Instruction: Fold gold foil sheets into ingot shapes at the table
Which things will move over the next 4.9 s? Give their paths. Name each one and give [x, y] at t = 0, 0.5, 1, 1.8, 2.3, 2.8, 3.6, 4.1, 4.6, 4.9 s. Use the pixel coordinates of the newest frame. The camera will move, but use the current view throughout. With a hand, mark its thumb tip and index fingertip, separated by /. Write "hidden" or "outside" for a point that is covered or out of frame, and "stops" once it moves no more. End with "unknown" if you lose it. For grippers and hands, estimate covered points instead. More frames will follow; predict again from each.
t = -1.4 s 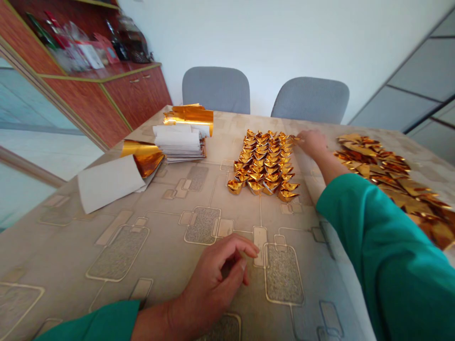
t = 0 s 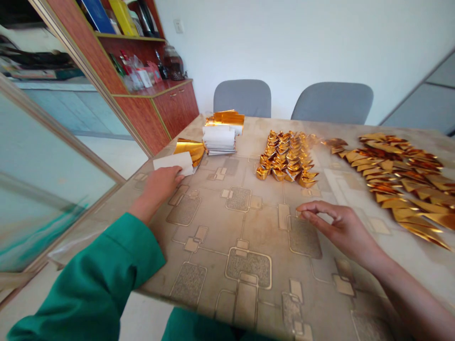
gold foil sheet with white back: [173, 164] [173, 161] [177, 165] [212, 161] [292, 238] [293, 223] [288, 219] [287, 219] [291, 221] [291, 222]
left hand: [182, 176]/[180, 172] [176, 168]/[173, 163] [185, 177]/[183, 173] [202, 173]/[202, 170] [266, 234]/[272, 241] [263, 226]/[267, 217] [286, 279]/[292, 235] [286, 279]/[291, 238] [284, 275]/[290, 235] [271, 269]/[282, 234]
right hand: [303, 214]/[298, 213] [302, 215]/[297, 215] [300, 217]/[294, 216] [297, 216]/[300, 183] [315, 241]/[305, 243] [310, 224]/[312, 233] [304, 221]/[308, 229] [307, 221]/[301, 214] [305, 251]/[299, 238] [309, 254]/[302, 238]

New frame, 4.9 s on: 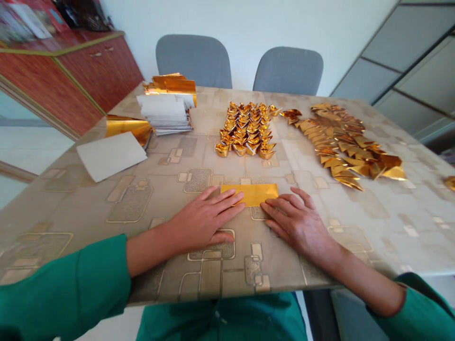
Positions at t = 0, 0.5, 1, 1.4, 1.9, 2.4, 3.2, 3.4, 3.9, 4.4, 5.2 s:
gold foil sheet with white back: [250, 194] [249, 195] [251, 195] [248, 190] [243, 192] [243, 190] [243, 188] stops
left hand: [235, 241]/[244, 207] [223, 236]/[230, 208] [227, 209]/[231, 205] [229, 206]/[228, 203] [208, 215]/[221, 214] [224, 203]/[219, 205] [225, 195]/[221, 195] [225, 194]/[220, 193] [227, 193]/[220, 192] [225, 193]/[219, 192] [223, 193]/[221, 190]
right hand: [267, 219]/[262, 207] [258, 225]/[254, 209] [276, 210]/[277, 210] [233, 204]/[240, 206] [234, 206]/[241, 208] [231, 207]/[239, 205] [240, 196]/[244, 205] [241, 195]/[243, 203] [241, 193]/[243, 200] stops

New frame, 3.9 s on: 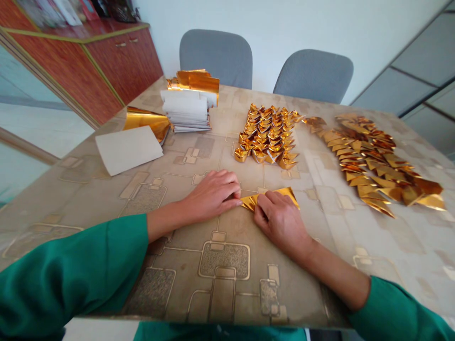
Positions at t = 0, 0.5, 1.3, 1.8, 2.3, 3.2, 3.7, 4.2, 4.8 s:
gold foil sheet with white back: [263, 197] [262, 197] [263, 196] [265, 196] [272, 195] [274, 200] [272, 201] [263, 204] [258, 198]
left hand: [243, 203]/[235, 200] [240, 201]/[234, 200] [239, 202]/[237, 199] [241, 200]/[235, 200] [246, 213]/[254, 210] [242, 220]/[262, 213] [239, 240]/[257, 213] [252, 225]/[255, 217] [244, 205]/[245, 206]
right hand: [258, 204]/[259, 212] [260, 204]/[260, 207] [260, 202]/[261, 209] [260, 202]/[261, 208] [259, 203]/[259, 202] [266, 230]/[260, 222] [275, 231]/[261, 219] [262, 234]/[250, 220] [274, 220]/[270, 208]

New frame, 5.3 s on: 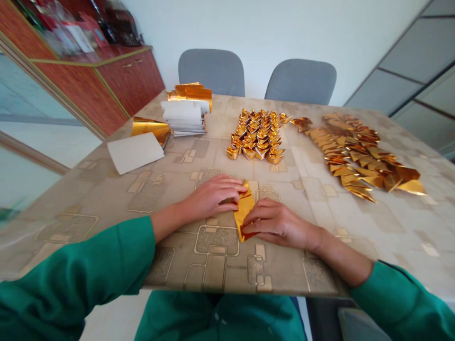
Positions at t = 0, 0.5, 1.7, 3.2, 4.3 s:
left hand: [240, 209]/[240, 205] [241, 224]/[240, 202] [242, 225]/[243, 200] [227, 242]/[239, 232] [237, 214]/[234, 215]
right hand: [252, 237]/[243, 237] [255, 237]/[246, 237] [240, 214]/[247, 215] [259, 226]/[249, 222] [260, 204]/[260, 206]

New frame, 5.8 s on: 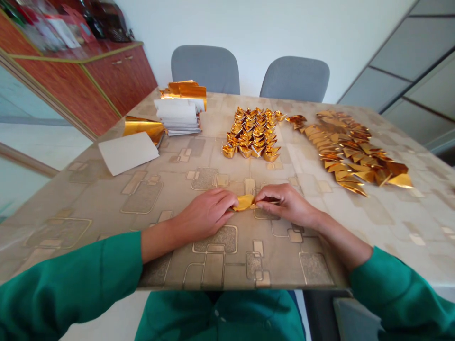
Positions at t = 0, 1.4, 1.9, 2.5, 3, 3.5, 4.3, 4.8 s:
gold foil sheet with white back: [245, 203] [248, 202] [250, 201] [253, 198] [252, 200] [251, 200] [246, 202] [247, 197]
left hand: [234, 212]/[237, 210] [239, 224]/[244, 210] [236, 227]/[245, 209] [237, 228]/[250, 207] [231, 234]/[245, 211] [224, 233]/[243, 213] [240, 201]/[242, 195] [246, 201]/[246, 201]
right hand: [258, 205]/[256, 207] [249, 196]/[254, 198] [259, 201]/[255, 197] [254, 203]/[261, 198] [262, 218]/[258, 203] [267, 217]/[259, 206] [258, 193]/[259, 196] [257, 192]/[257, 196]

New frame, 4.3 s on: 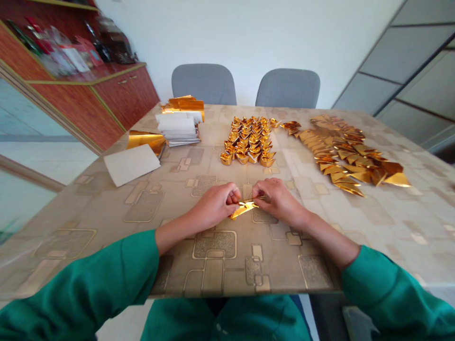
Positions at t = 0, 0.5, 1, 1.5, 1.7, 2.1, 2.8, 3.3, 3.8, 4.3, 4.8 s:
gold foil sheet with white back: [244, 207] [244, 202] [244, 205] [235, 182] [238, 187] [236, 187] [241, 203] [239, 201] [235, 193] [237, 190] [238, 195]
left hand: [238, 206]/[240, 201] [243, 206]/[243, 206] [244, 202]/[241, 205] [236, 185]/[231, 183] [239, 189]/[233, 187] [240, 191]/[235, 188] [240, 203]/[240, 196] [242, 200]/[239, 195] [245, 201]/[241, 197] [243, 197]/[246, 194] [246, 202]/[247, 202]
right hand: [256, 198]/[256, 200] [254, 197]/[254, 201] [272, 172]/[263, 166] [249, 194]/[250, 205] [247, 197]/[252, 206] [248, 193]/[251, 189] [247, 207]/[240, 204] [250, 214]/[239, 212] [244, 214]/[242, 214] [246, 196]/[257, 205] [245, 203]/[251, 209]

